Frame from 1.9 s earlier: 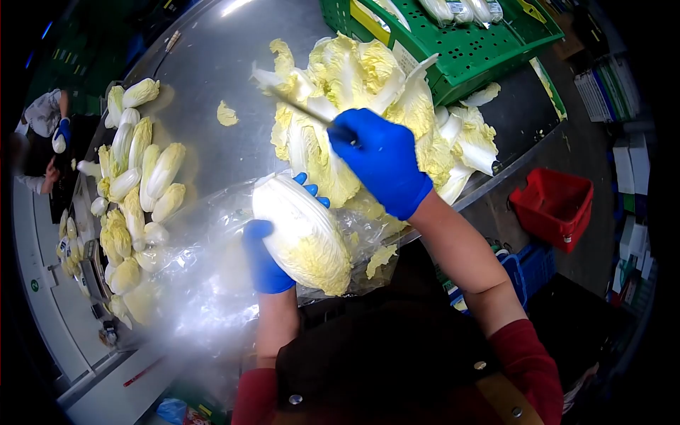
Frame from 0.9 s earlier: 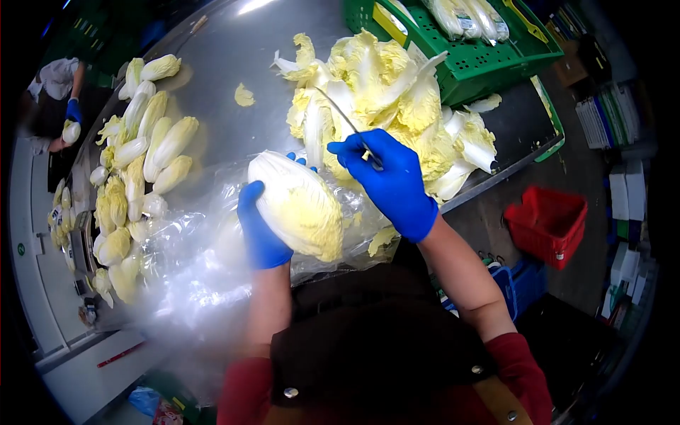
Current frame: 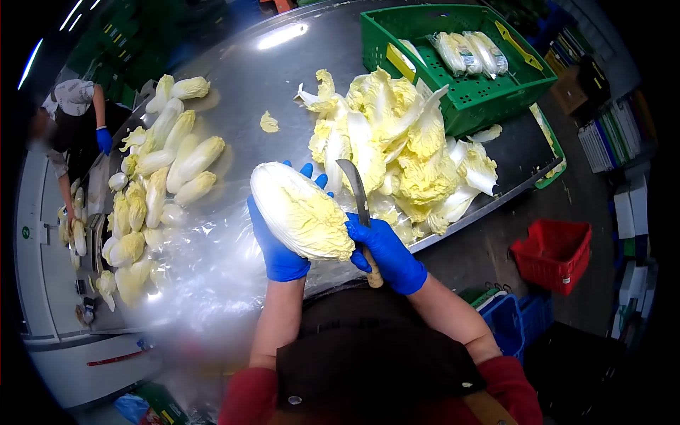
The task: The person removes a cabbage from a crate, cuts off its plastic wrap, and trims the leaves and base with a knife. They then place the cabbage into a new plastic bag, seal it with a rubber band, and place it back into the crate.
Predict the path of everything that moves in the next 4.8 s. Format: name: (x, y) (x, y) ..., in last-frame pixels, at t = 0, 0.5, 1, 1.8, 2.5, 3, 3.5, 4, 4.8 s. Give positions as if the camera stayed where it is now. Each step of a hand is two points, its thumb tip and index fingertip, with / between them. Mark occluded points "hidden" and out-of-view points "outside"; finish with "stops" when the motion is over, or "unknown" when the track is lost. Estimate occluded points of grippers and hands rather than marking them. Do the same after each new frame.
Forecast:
curved knife with wooden handle: (363, 216) (350, 205) (319, 204) (307, 205) (263, 221) (260, 218) (281, 213) (305, 208) (276, 238)
napa cabbage: (302, 211) (291, 202) (163, 167) (183, 170) stops
napa cabbage: hidden hidden (239, 243) (259, 239) (279, 240) (269, 243) (282, 236) (282, 234) (279, 241)
clear plastic wrap: hidden hidden (239, 243) (262, 239) (278, 244) (267, 246) (279, 239) (278, 243) (278, 246)
left hand: (257, 193)/(287, 166) (260, 212)/(259, 183) (134, 189)/(142, 174) (252, 250)/(234, 232) (259, 247)/(258, 236) (242, 242)/(245, 243) (272, 261)/(268, 250) (239, 242)/(243, 246) (251, 233)/(252, 242)
right hand: (348, 222)/(333, 234) (323, 224)/(323, 199) (300, 219)/(292, 218) (295, 222)/(294, 211) (272, 228)/(261, 216) (266, 230)/(269, 223) (302, 227)/(300, 202) (308, 231)/(291, 210) (280, 247)/(289, 241)

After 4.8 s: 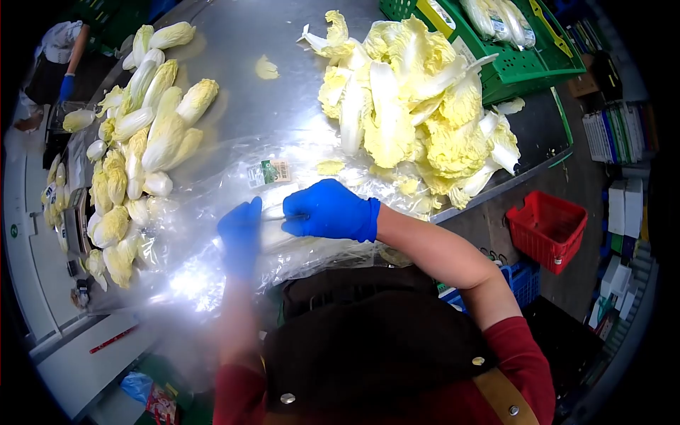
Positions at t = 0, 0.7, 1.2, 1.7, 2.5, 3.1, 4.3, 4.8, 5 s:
curved knife with wooden handle: (285, 218) (327, 209) (340, 209) (354, 179) (371, 178) (333, 187) (387, 159) (380, 153) (377, 152)
napa cabbage: (287, 218) (290, 212) (306, 204) (303, 204) (301, 198) (310, 194) (319, 189) stops
clear plastic wrap: (285, 223) (298, 211) (315, 205) (322, 197) (336, 191) (346, 181) (389, 226) (382, 200) (375, 188)
left hand: (249, 204)/(251, 214) (252, 204)/(237, 193) (281, 204)/(271, 188) (280, 199)/(275, 185) (275, 196)/(271, 182) (280, 195)/(276, 181) (372, 207)/(385, 185) (379, 221)/(363, 212) (381, 223)/(360, 211)
right hand: (291, 229)/(301, 221) (327, 225)/(330, 210) (332, 228)/(348, 170) (332, 192)/(338, 181) (351, 191)/(346, 204) (332, 198)/(347, 203) (369, 173)/(365, 189) (376, 164)/(371, 158) (373, 162)/(369, 163)

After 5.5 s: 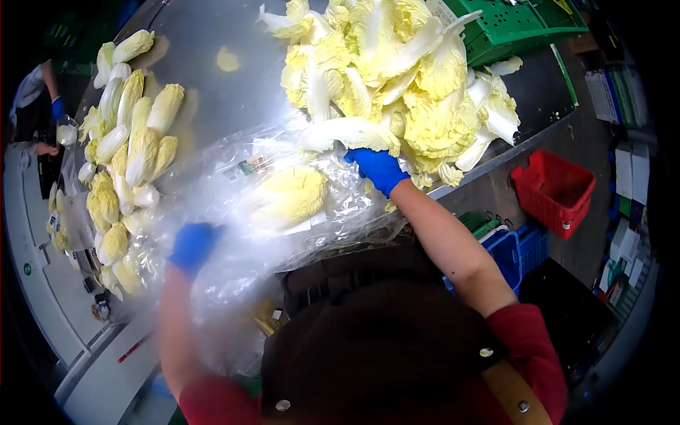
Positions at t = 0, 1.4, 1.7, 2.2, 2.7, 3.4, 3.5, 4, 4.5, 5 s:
curved knife with wooden handle: (342, 117) (324, 253) (308, 223) (440, 57) (315, 160) (369, 159) (373, 177) (420, 135) (347, 118) (329, 132)
napa cabbage: (285, 198) (283, 203) (275, 207) (284, 201) (287, 212) (198, 266) (199, 260) (280, 150) (312, 147) (310, 138)
clear plastic wrap: (356, 186) (353, 205) stops
cabbage leaf: hidden (288, 241) (279, 231) outside outside stops
left hand: (227, 234)/(212, 238) (268, 221)/(243, 191) (261, 226)/(239, 200) (264, 219)/(244, 199) (279, 234)/(261, 208) (150, 276)/(136, 196) (147, 258)/(136, 167) (234, 149)/(235, 108) (336, 166)/(268, 96) (347, 162)/(278, 97)
right hand: (349, 152)/(347, 154) (312, 265)/(287, 242) (306, 231)/(292, 222) (393, 57)/(406, 20) (310, 184)/(307, 170) (333, 197)/(309, 142) (322, 246)/(294, 133) (370, 155)/(359, 118) (327, 160)/(333, 76) (339, 145)/(325, 82)

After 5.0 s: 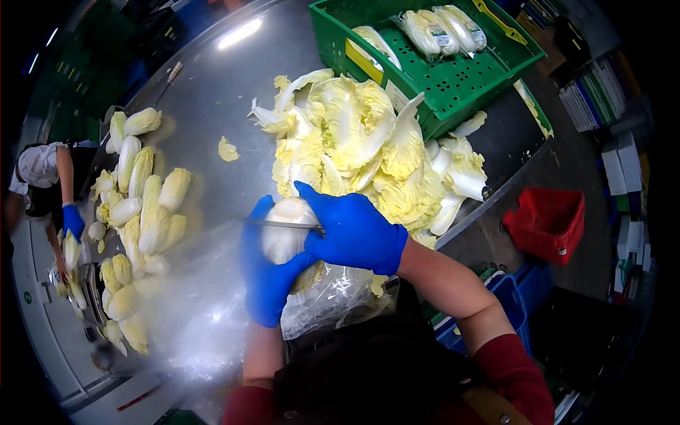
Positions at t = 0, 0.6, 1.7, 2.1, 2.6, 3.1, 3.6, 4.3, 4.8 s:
curved knife with wooden handle: (306, 226) (325, 197) (300, 216) (342, 125) (303, 231) (323, 233) (309, 259) (394, 144) (312, 237)
napa cabbage: (289, 236) (268, 240) (270, 254) (248, 266) (241, 235) (251, 240) (249, 256) (296, 269) (272, 259)
cabbage leaf: hidden (315, 243) (327, 93) hidden hidden hidden hidden hidden hidden
cabbage leaf: hidden hidden hidden (333, 93) (329, 114) stops
cabbage leaf: hidden hidden hidden hidden hidden hidden hidden (317, 134) (283, 160)
left hand: (320, 249)/(267, 201) (266, 241)/(227, 205) (228, 252)/(235, 219) (201, 248)/(214, 212) (188, 263)/(202, 216) (198, 261)/(222, 212) (198, 260)/(224, 213) (244, 249)/(295, 218) (282, 281)/(252, 223)
right hand: (314, 236)/(301, 187) (324, 201)/(292, 186) (299, 246)/(293, 227) (326, 141)/(350, 83) (285, 273)/(280, 191) (302, 274)/(298, 228) (296, 298)/(290, 248) (376, 165)/(344, 148) (313, 260)/(325, 232)

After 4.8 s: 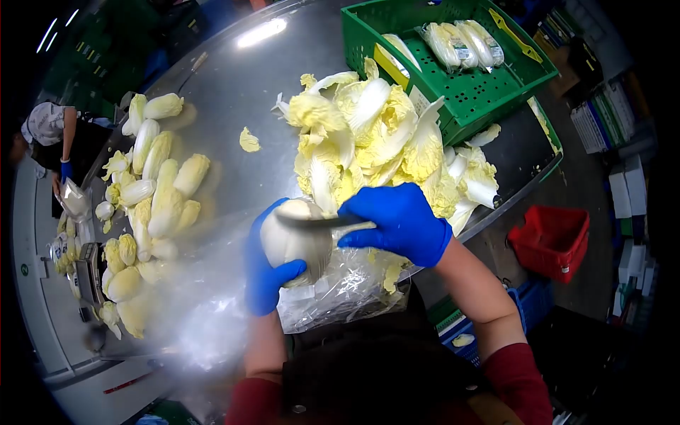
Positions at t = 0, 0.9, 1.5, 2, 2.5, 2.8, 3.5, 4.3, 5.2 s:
curved knife with wooden handle: (340, 221) (343, 222) (365, 221) (347, 228) (359, 237) (351, 217) (321, 227) (366, 152) (329, 182)
napa cabbage: (296, 241) (305, 247) (283, 230) (271, 226) (273, 223) (287, 233) (284, 238) (320, 259) (318, 257)
left hand: (306, 263)/(278, 206) (325, 276)/(288, 211) (239, 229)/(252, 207) (222, 221)/(257, 182) (226, 224)/(252, 193) (239, 229)/(273, 194) (238, 234)/(277, 195) (277, 220)/(346, 214) (271, 223)/(325, 214)
right hand: (340, 243)/(352, 217) (348, 237)/(370, 219) (339, 245)/(329, 196) (324, 259)/(332, 199) (335, 237)/(332, 223) (323, 236)/(330, 188) (317, 247)/(311, 184) (342, 163)/(343, 172) (331, 199)/(324, 183)

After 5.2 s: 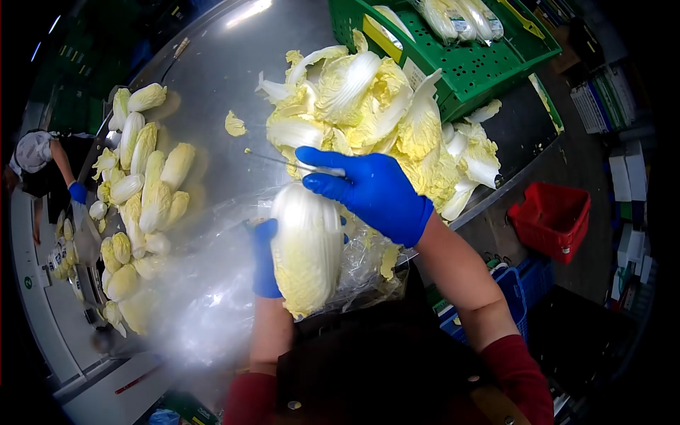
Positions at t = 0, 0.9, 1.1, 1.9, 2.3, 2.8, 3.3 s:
curved knife with wooden handle: (313, 169) (389, 173) (455, 133) (338, 211) (311, 220) (359, 104) (315, 174)
napa cabbage: (307, 249) (265, 222) (263, 221) (260, 216) (251, 218) (291, 241) (232, 221)
cabbage leaf: hidden (333, 243) (387, 137) (379, 132) stops
cabbage leaf: hidden hidden hidden hidden hidden (280, 96) (326, 83)
left hand: (254, 216)/(314, 201) (227, 204)/(266, 179) (220, 209)/(256, 179) (211, 229)/(226, 192) (208, 224)/(228, 189) (241, 217)/(289, 192) (183, 222)/(213, 186)
right hand: (315, 188)/(308, 170) (355, 217)/(369, 212) (404, 138)/(418, 122) (317, 224)/(313, 228) (298, 247)/(304, 214) (345, 91)/(322, 98) (301, 195)/(302, 179)

